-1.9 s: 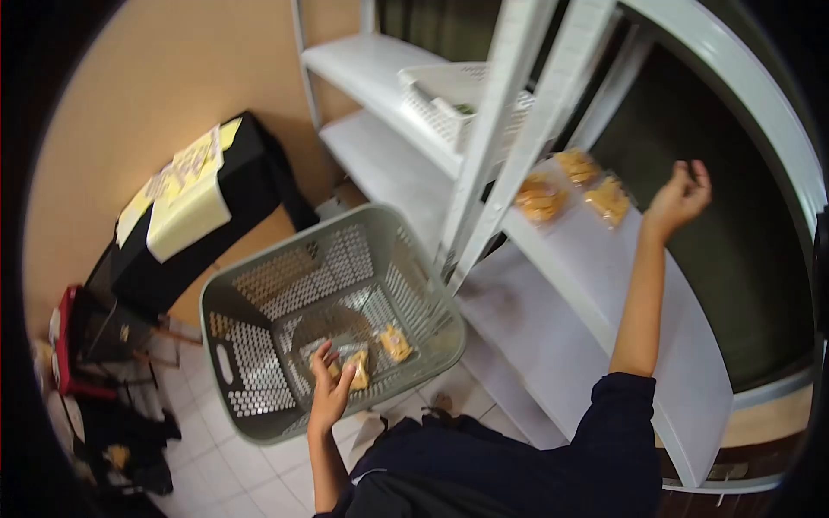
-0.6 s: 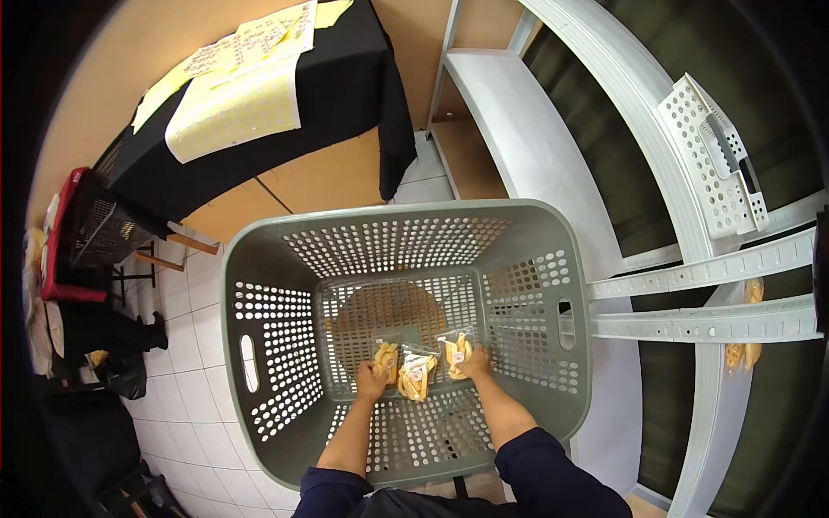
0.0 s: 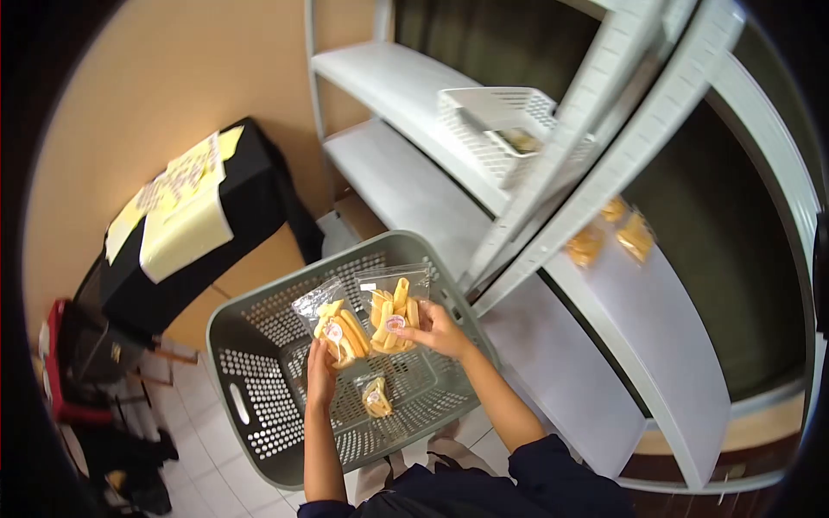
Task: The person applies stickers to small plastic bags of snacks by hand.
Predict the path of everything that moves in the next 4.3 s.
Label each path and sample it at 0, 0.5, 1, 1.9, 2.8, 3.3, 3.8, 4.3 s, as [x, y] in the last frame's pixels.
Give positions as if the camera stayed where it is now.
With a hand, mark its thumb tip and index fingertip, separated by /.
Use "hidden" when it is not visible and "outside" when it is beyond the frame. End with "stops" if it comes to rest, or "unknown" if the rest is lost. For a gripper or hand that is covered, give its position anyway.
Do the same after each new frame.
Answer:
clear bag of yellow snack sticks: [394, 311] [626, 283] [610, 273] stops
clear bag of yellow snack sticks: [337, 326] [406, 362] [460, 370] [652, 275] stops
clear bag of yellow snack sticks: [376, 396] [376, 396] [376, 396] [376, 396] [376, 396] [369, 399] [424, 310] [663, 315]
left hand: [323, 341]/[330, 330] [393, 384]/[398, 366] [449, 388]/[455, 385] [538, 383]/[539, 360] [275, 434]/[255, 422] [257, 448]/[231, 433] [263, 466]/[235, 445] [279, 470]/[245, 464]
right hand: [398, 332]/[395, 303] [639, 285]/[661, 273] [623, 277]/[639, 271] [670, 269]/[675, 272] [383, 348]/[380, 335] [364, 401]/[377, 390] [423, 326]/[442, 301] [689, 317]/[694, 317]

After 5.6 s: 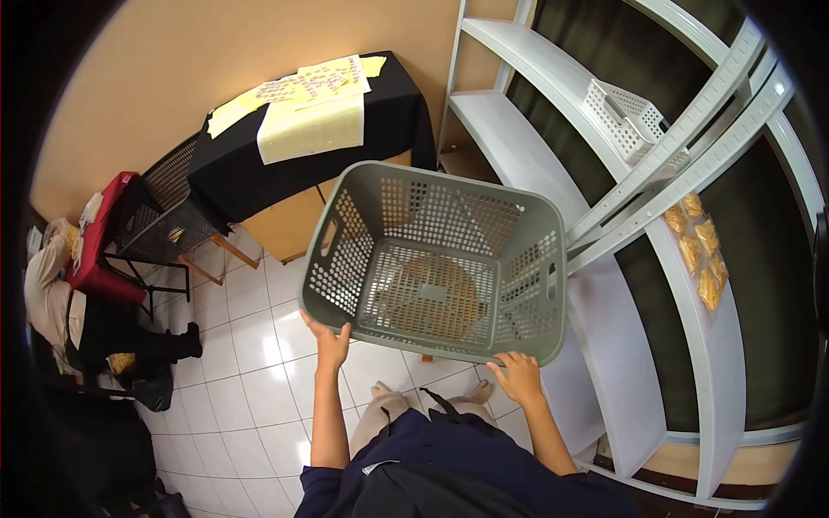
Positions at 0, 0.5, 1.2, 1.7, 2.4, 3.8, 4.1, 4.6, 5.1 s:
large gray-green plastic basket: [434, 269] [439, 271] [435, 265] [450, 278] [468, 239] stops
clear zip bag of yellow snack rolls: [175, 236] [175, 236] [175, 236] [175, 236] [175, 236] [176, 210] [169, 164] [194, 109] [213, 95]
left hand: [347, 325]/[303, 311] [341, 281]/[308, 251] [329, 243]/[330, 220] [294, 216]/[302, 184] [195, 170]/[198, 167] [183, 212]/[168, 215] [177, 167]/[160, 167] [201, 115]/[182, 113] [210, 94]/[214, 92]
right hand: [490, 368]/[497, 359] [425, 369]/[444, 359] [348, 302]/[353, 284] [337, 289]/[356, 276] [234, 135]/[233, 127] [188, 163]/[189, 157] [183, 154]/[187, 143] [201, 97]/[201, 99] [218, 85]/[218, 85]

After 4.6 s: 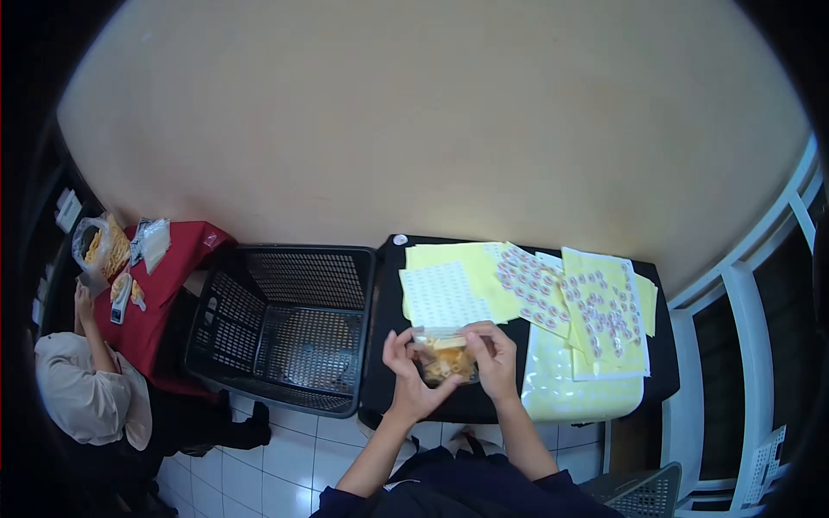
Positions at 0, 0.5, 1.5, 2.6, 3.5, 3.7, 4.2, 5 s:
clear zip bag of yellow snack rolls: [444, 357] [520, 377] [559, 389] [553, 375] [557, 383] [561, 385] [558, 386] [572, 373]
left hand: [457, 373]/[399, 332] [501, 354]/[505, 345] [549, 370]/[542, 346] [549, 356]/[532, 316] [552, 359]/[532, 328] [554, 365]/[530, 324] unknown
right hand: [468, 335]/[463, 334] [533, 353]/[528, 344] [565, 372]/[568, 365] unknown

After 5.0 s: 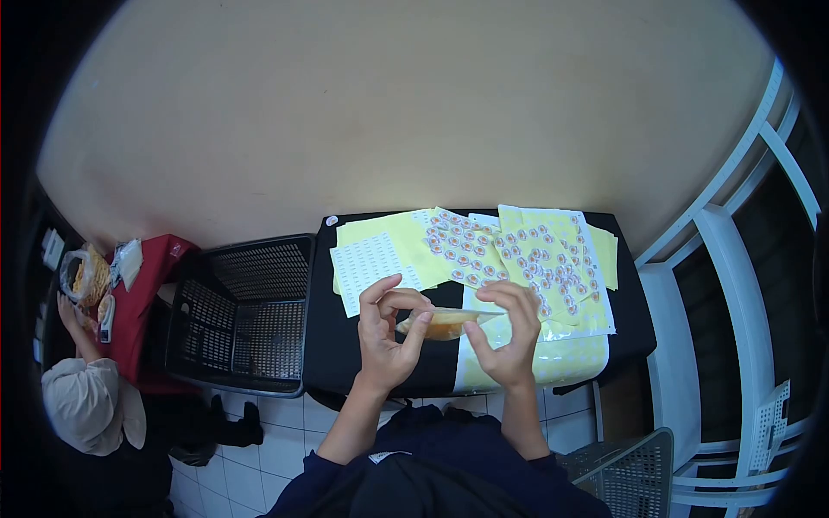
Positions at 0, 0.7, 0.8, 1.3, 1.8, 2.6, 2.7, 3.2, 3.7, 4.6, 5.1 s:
clear zip bag of yellow snack rolls: [443, 324] [442, 337] [442, 335] [436, 333] [417, 331] [367, 347] [372, 343] [336, 311] [363, 281] [339, 251] [355, 266]
small white label sticker: hidden hidden hidden hidden hidden hidden hidden hidden hidden [401, 244] [339, 257]
left hand: [427, 312]/[396, 274] [447, 327]/[410, 267] [445, 327]/[408, 267] [427, 319]/[394, 272] [398, 311]/[364, 277] [363, 362]/[354, 319] [370, 354]/[360, 317] [319, 305]/[339, 292] [346, 272]/[370, 267] [333, 252]/[333, 243] [358, 276]/[350, 253]
right hand: [473, 318]/[484, 302] [461, 321]/[466, 321] [461, 320]/[464, 322] [451, 319]/[457, 319] [452, 317]/[459, 319] [390, 314]/[390, 319] [386, 295]/[387, 302] [402, 279]/[411, 267] [406, 275]/[416, 257] [407, 246]/[409, 246] [348, 258]/[351, 254]

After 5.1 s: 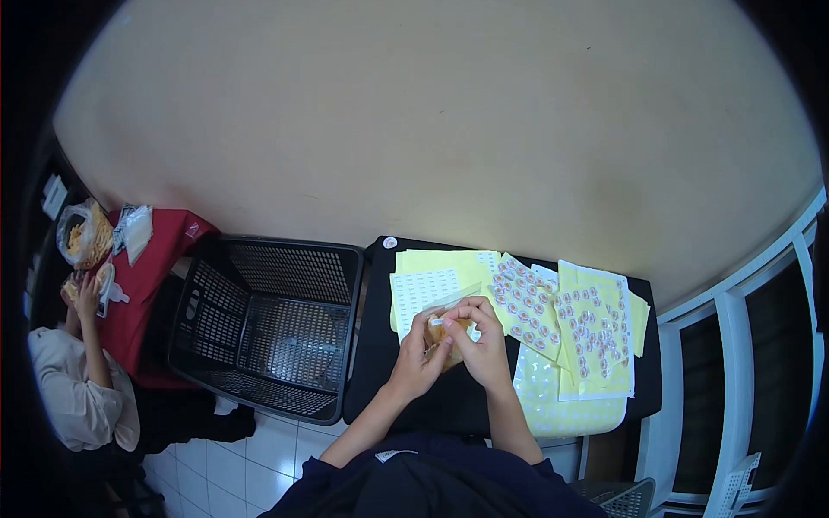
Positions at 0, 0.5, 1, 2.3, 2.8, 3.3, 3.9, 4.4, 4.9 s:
clear zip bag of yellow snack rolls: [451, 332] [454, 333] [474, 360] [485, 390] stops
small white label sticker: [437, 321] hidden hidden [470, 366] stops
left hand: [449, 341]/[441, 312] [453, 348]/[446, 313] [453, 347]/[464, 338] [486, 382]/[477, 357] stops
right hand: [448, 325]/[450, 320] [443, 329]/[452, 324] [468, 347]/[490, 350] [591, 376]/[596, 371] [587, 371]/[589, 364] [591, 369]/[586, 362] [586, 371]/[580, 361] [592, 371]/[577, 362] [596, 377]/[581, 362]

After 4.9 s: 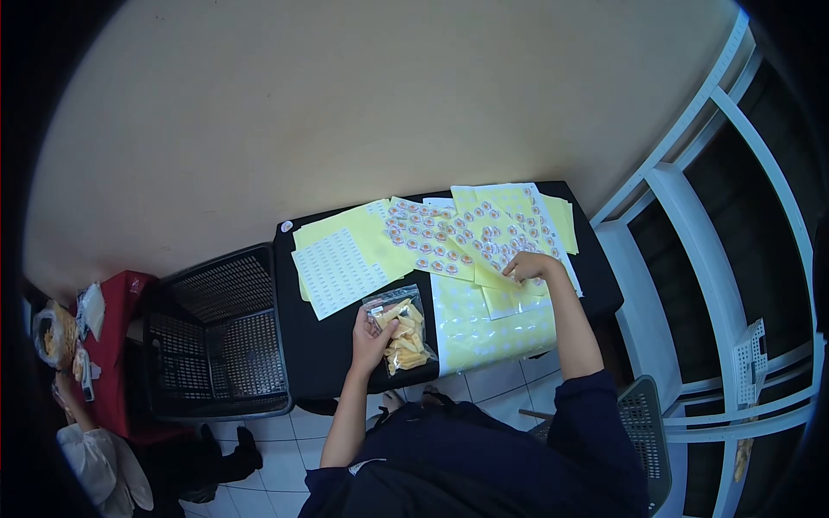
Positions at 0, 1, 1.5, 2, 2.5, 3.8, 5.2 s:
clear zip bag of yellow snack rolls: [402, 332] [402, 317] [405, 313] [399, 322] [398, 324] [406, 316] [403, 314]
small white label sticker: [376, 311] [373, 290] [377, 278] [376, 284] [376, 285] [378, 288] [377, 292]
round pink logo sticker: [509, 272] [478, 283] [417, 328] [391, 340] [388, 341] [404, 321] [403, 318]
left hand: [396, 323]/[383, 304] [392, 304]/[379, 285] [407, 328]/[384, 293] [409, 335]/[386, 298] [410, 338]/[387, 300] [406, 320]/[391, 294] [403, 322]/[389, 295]
right hand: [521, 284]/[504, 275] [473, 291]/[480, 266] [418, 335]/[427, 318] [421, 319]/[413, 274] [417, 318]/[403, 280] [418, 329]/[411, 303] [410, 327]/[410, 296]

